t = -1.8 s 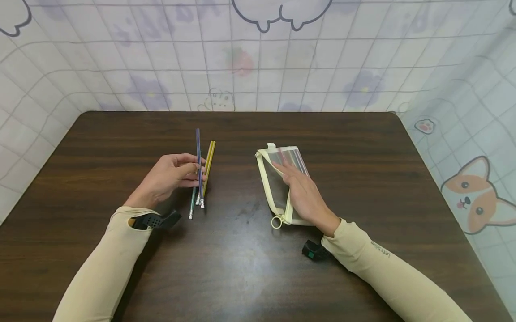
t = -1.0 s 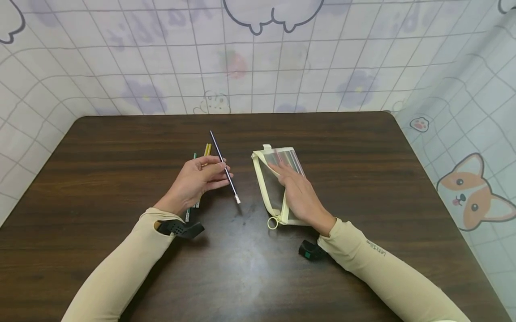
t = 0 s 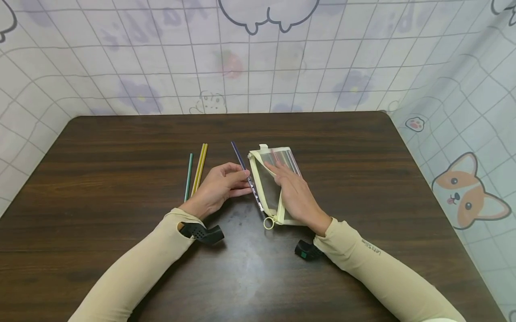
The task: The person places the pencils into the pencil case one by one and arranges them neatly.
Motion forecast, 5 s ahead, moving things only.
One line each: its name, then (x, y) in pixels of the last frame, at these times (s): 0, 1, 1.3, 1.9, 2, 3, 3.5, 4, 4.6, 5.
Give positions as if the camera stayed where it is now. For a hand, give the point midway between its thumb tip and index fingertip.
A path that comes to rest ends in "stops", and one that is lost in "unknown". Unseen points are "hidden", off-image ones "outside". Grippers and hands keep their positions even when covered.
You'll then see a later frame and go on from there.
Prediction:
purple pencil: (247, 176) (262, 181) (264, 183) hidden hidden hidden hidden hidden hidden hidden
left hand: (248, 173) (265, 181) (267, 182) (260, 180) (255, 178) (205, 163) (190, 161) (186, 164) (190, 176) (191, 177)

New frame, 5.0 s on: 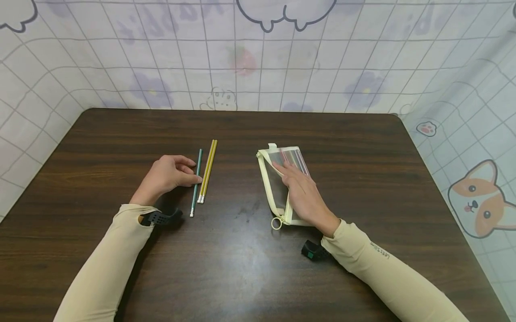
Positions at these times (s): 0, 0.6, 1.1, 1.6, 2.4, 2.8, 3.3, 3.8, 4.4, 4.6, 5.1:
teal pencil: (196, 182) (189, 182) (188, 181) (194, 180) (211, 180) (223, 183) (236, 182) (246, 181) (258, 180) (260, 179) (264, 179)
left hand: (201, 173) (194, 175) (193, 171) (200, 171) (218, 171) (229, 172) (241, 172) (248, 171) (255, 169) (256, 168) (260, 168)

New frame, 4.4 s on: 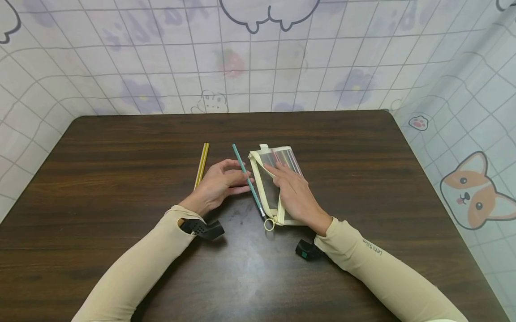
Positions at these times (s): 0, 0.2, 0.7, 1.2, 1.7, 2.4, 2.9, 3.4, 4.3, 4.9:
teal pencil: (249, 181) (251, 180) (255, 180) (260, 182) (262, 182) (267, 186) hidden hidden hidden hidden
left hand: (246, 170) (248, 169) (251, 169) (256, 172) (257, 172) (264, 175) (251, 172) (218, 165) (194, 162) (195, 165)

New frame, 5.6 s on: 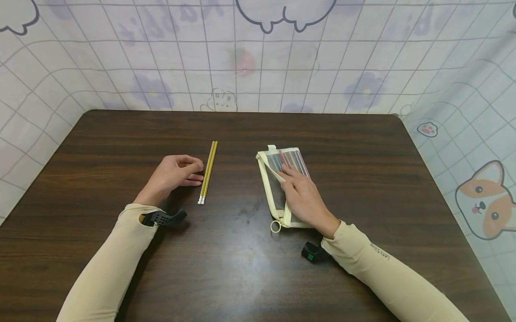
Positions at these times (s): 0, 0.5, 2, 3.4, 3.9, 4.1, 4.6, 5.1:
yellow pencil: (206, 172) (206, 172) (202, 171) (221, 167) (236, 172) (241, 174) (251, 178) (257, 181)
left hand: (205, 166) (208, 172) (205, 176) (224, 172) (239, 177) (243, 179) (253, 183) (259, 183)

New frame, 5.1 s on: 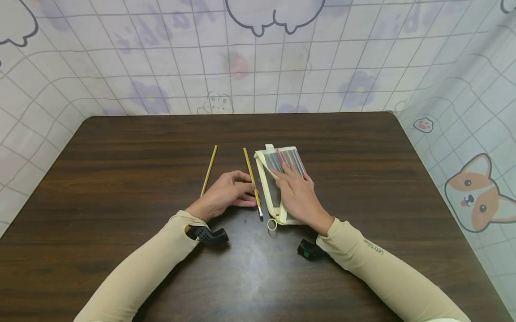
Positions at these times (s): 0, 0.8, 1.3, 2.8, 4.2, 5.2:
yellow pencil: (253, 182) (268, 184) (274, 181) stops
yellow pencil: (208, 175) (208, 175) (208, 175) (208, 175) (205, 174) (226, 177)
left hand: (255, 183) (268, 183) (272, 185) (208, 165) (209, 173) (229, 173)

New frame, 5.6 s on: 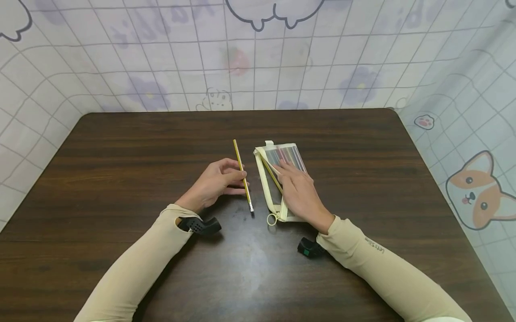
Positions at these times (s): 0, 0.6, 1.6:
yellow pencil: (244, 175) (262, 179) hidden
left hand: (245, 171) (261, 172) unknown

